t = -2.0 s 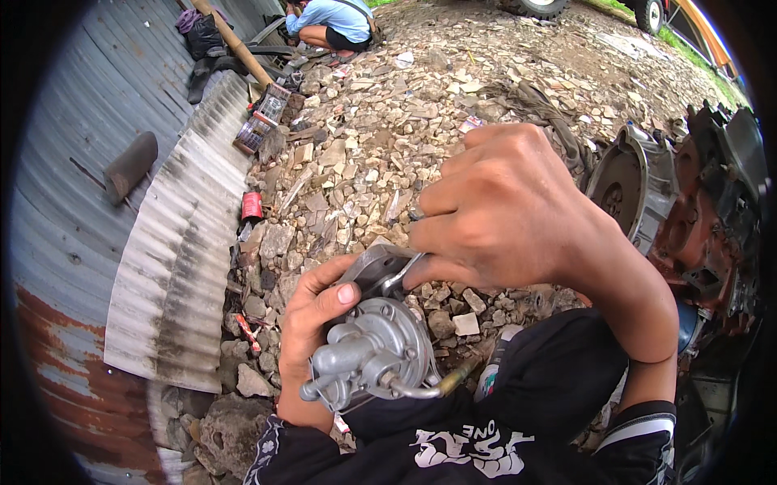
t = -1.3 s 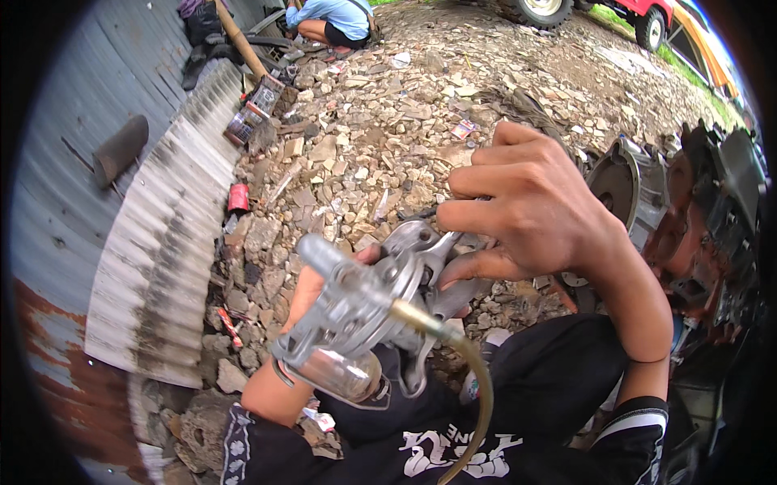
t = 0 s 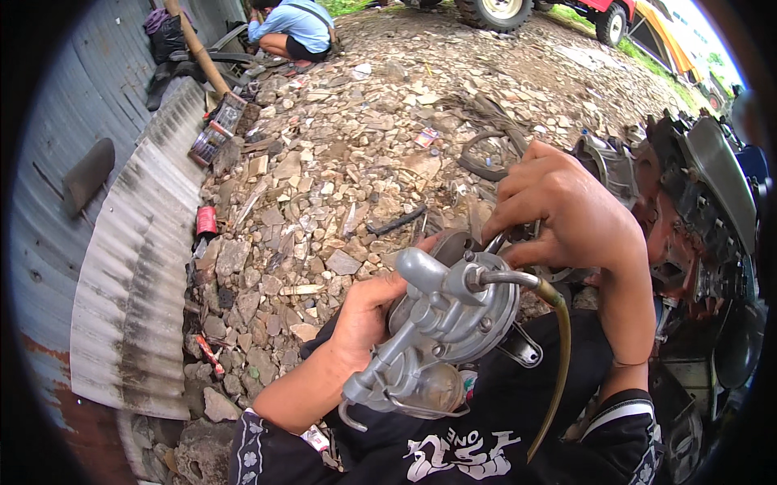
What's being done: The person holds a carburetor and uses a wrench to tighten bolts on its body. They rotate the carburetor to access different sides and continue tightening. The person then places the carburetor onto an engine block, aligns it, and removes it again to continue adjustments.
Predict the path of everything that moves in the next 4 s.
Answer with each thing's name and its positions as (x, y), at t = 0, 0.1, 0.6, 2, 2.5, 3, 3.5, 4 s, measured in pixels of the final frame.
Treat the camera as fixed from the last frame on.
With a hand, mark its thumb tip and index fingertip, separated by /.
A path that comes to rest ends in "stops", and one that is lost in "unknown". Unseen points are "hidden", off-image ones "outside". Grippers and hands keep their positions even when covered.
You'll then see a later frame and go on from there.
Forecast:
silver carburetor with glass bowl and yellow hose: (439, 318) (446, 316) (290, 262) (263, 353) (263, 359) (269, 366) (260, 371) hidden
silver combination wrench: (500, 241) (515, 241) (451, 235) hidden (326, 323) (325, 336) (327, 346) (336, 352)
left hand: (407, 269)/(445, 243) (410, 265)/(458, 247) (275, 256)/(311, 204) (209, 322)/(225, 266) (210, 331)/(230, 274) (199, 331)/(218, 273) (212, 338)/(241, 280) unknown
right hand: (508, 266)/(502, 233) (519, 253)/(516, 223) (456, 250)/(446, 227) (322, 355)/(304, 337) (345, 329)/(341, 326) (345, 341)/(328, 328) (349, 359)/(337, 347) (362, 361)/(338, 343)

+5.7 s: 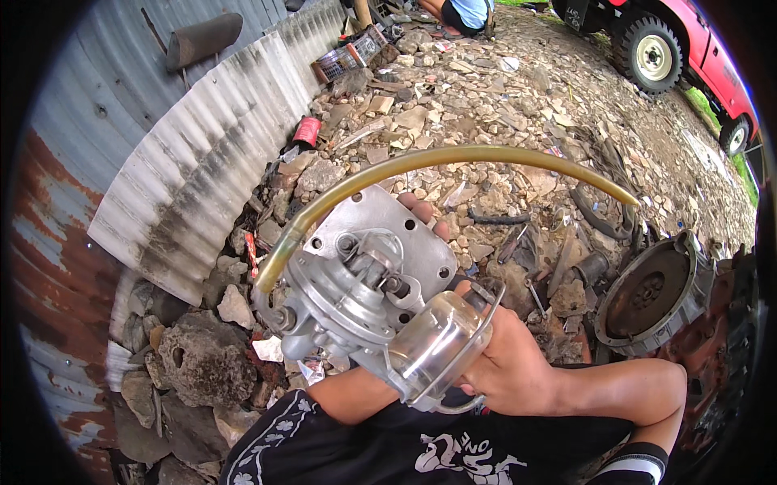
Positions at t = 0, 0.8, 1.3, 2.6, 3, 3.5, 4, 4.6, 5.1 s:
silver carburetor with glass bowl and yellow hose: (367, 297) (372, 293) (371, 293) (415, 292) (416, 274) (505, 206) (563, 206) (539, 238) (397, 225)
silver combination wrench: (437, 319) (461, 295) (437, 315) (498, 280) (489, 268) (559, 192) (610, 183) (605, 212) (569, 230)
left hand: (369, 258)/(413, 211) (356, 243)/(393, 196) (378, 257)/(407, 210) (366, 276)/(436, 233) (348, 261)/(435, 221) (432, 189)/(485, 187) (508, 187)/(532, 187) (490, 217)/(541, 217) (364, 174)/(442, 142)
right hand: (441, 347)/(431, 318) (481, 308)/(469, 296) (449, 340)/(451, 323) (459, 302)/(456, 218) (453, 285)/(454, 216) (503, 241)/(494, 166) (569, 206)/(560, 164) (569, 237)/(576, 183) (569, 244)/(561, 201)

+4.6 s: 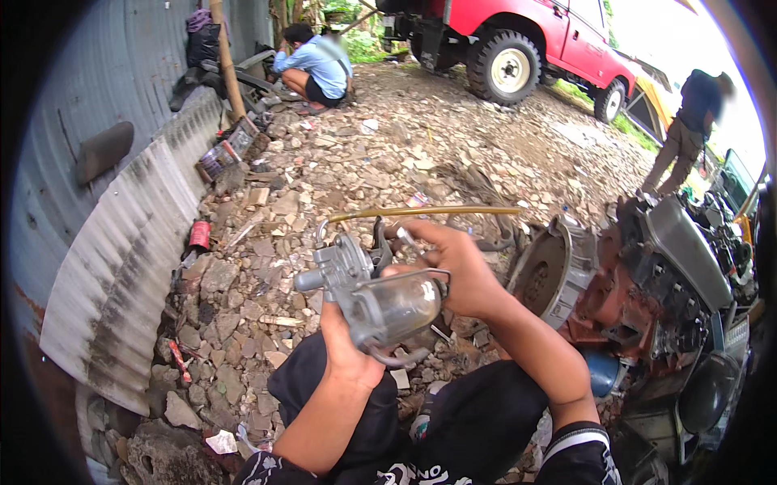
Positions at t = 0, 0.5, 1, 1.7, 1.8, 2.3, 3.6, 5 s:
silver carburetor with glass bowl and yellow hose: (368, 289) (257, 311) (241, 372) (268, 369) (271, 372) (245, 360) (283, 370) (279, 380)
silver combination wrench: (418, 249) (382, 276) (321, 335) (333, 327) (334, 325) (291, 357) (347, 320) (343, 347)
left hand: (324, 286)/(368, 272) (224, 281)/(273, 243) (188, 319)/(216, 279) (200, 319)/(239, 271) (207, 318)/(245, 271) (189, 332)/(211, 277) (224, 313)/(257, 272) (203, 330)/(237, 283)
right hand: (390, 280)/(387, 236) (385, 287)/(368, 257) (338, 343)/(312, 329) (340, 339)/(340, 323) (338, 333)/(335, 315) (306, 374)/(286, 343) (346, 331)/(346, 309) (363, 353)/(338, 340)

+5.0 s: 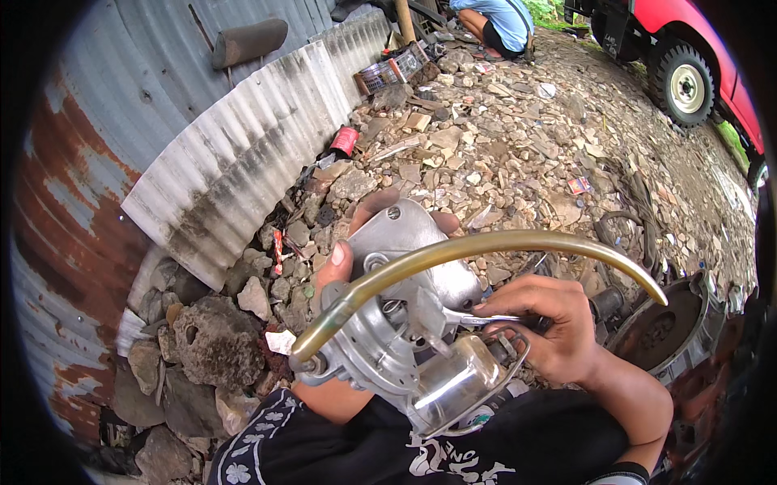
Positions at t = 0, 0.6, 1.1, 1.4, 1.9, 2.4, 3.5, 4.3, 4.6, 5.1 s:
silver carburetor with glass bowl and yellow hose: (395, 330) (370, 309) (378, 319) (366, 329) (382, 306) (396, 322) (381, 334) (389, 329) (377, 329) (382, 322)
silver combination wrench: (483, 319) (429, 320) (422, 336) (450, 333) (504, 311) (487, 321) (427, 356) (476, 325) (443, 338) (427, 340)
left hand: (326, 238)/(392, 196) (296, 252)/(361, 188) (288, 273)/(332, 197) (277, 272)/(329, 199) (343, 227)/(411, 202) (346, 231)/(411, 204) (296, 270)/(335, 202) (335, 241)/(394, 206) (304, 279)/(361, 200) (305, 255)/(350, 199)
right hand: (499, 335)/(483, 310) (455, 368)/(452, 320) (440, 409)/(424, 384) (464, 354)/(453, 327) (501, 326)/(507, 302) (492, 330)/(492, 310) (431, 397)/(421, 364) (497, 329)/(483, 311) (459, 367)/(456, 334) (435, 388)/(430, 356)

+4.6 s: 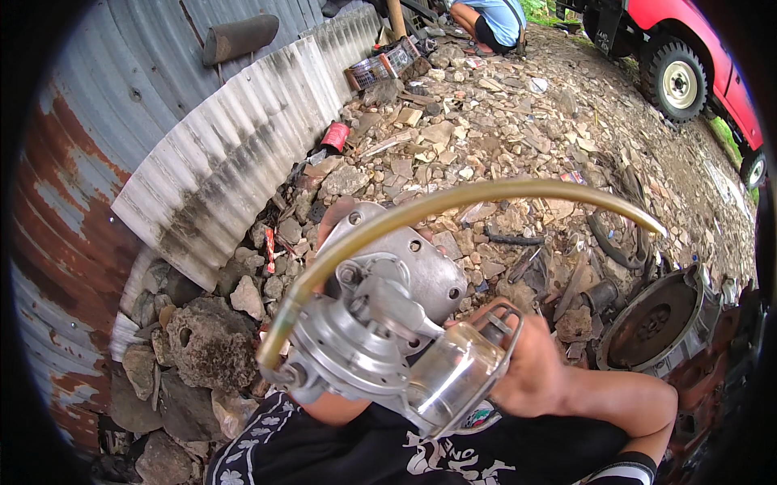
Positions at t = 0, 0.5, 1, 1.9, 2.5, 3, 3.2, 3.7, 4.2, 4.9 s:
silver carburetor with glass bowl and yellow hose: (379, 330) (382, 322) (375, 312) (383, 307) (402, 312) (404, 304) (411, 308) (427, 230) (570, 192) (697, 424)
silver combination wrench: (444, 336) (428, 338) (465, 327) (453, 324) (469, 324) (456, 324) (469, 321) (631, 220) (695, 318) hidden
left hand: (299, 279)/(357, 194) (299, 254)/(345, 194) (318, 227)/(393, 197) (345, 225)/(416, 200) (358, 250)/(403, 220) (352, 266)/(406, 232) (323, 247)/(385, 197) (411, 164)/(474, 177) (590, 168)/(617, 192) (743, 347)/(744, 351)
right hand: (462, 365)/(458, 331) (438, 387)/(431, 355) (477, 340)/(477, 324) (465, 339)/(467, 321) (479, 338)/(472, 329) (466, 341)/(460, 336) (474, 335)/(472, 330) (624, 247)/(593, 213) (681, 309)/(675, 305) (662, 456)/(700, 421)

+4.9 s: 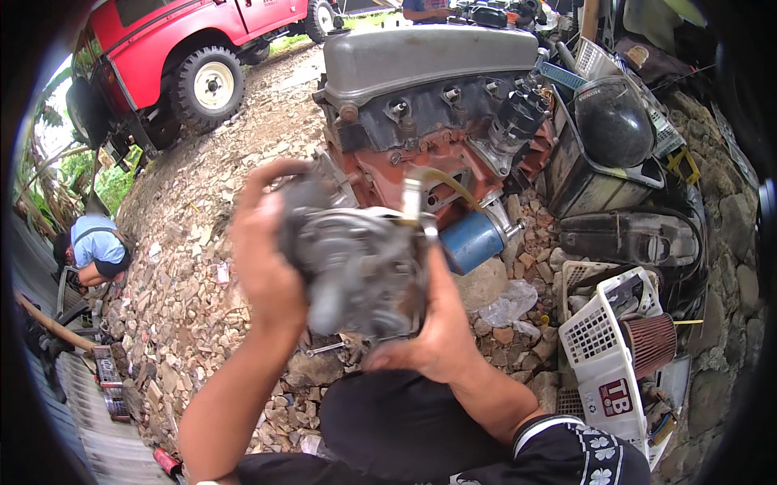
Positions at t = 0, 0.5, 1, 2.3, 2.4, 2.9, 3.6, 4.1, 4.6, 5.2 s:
silver carburetor with glass bowl and yellow hose: (358, 267) (436, 231) (493, 245) (468, 220) (467, 217) (461, 210) (470, 215) (473, 219) (463, 221) (570, 220)
silver combination wrench: (413, 204) (422, 327) (468, 349) (444, 283) (443, 282) (439, 282) (452, 292) (456, 293) (443, 301) (561, 330)
left hand: (255, 200)/(290, 170) (375, 200)/(366, 165) (444, 250)/(447, 216) (426, 230)/(418, 182) (426, 232)/(420, 184) (423, 229)/(424, 181) (427, 232)/(422, 182) (436, 238)/(427, 181) (436, 239)/(425, 179) (477, 216)/(464, 162)
right hand: (358, 364)/(385, 232) (447, 270)/(431, 231) (507, 292)/(477, 237) (488, 221)/(462, 228) (487, 219)/(461, 224) (479, 213)/(453, 214) (490, 218)/(458, 220) (495, 220)/(463, 224) (477, 229)/(444, 235) (613, 246)/(562, 239)

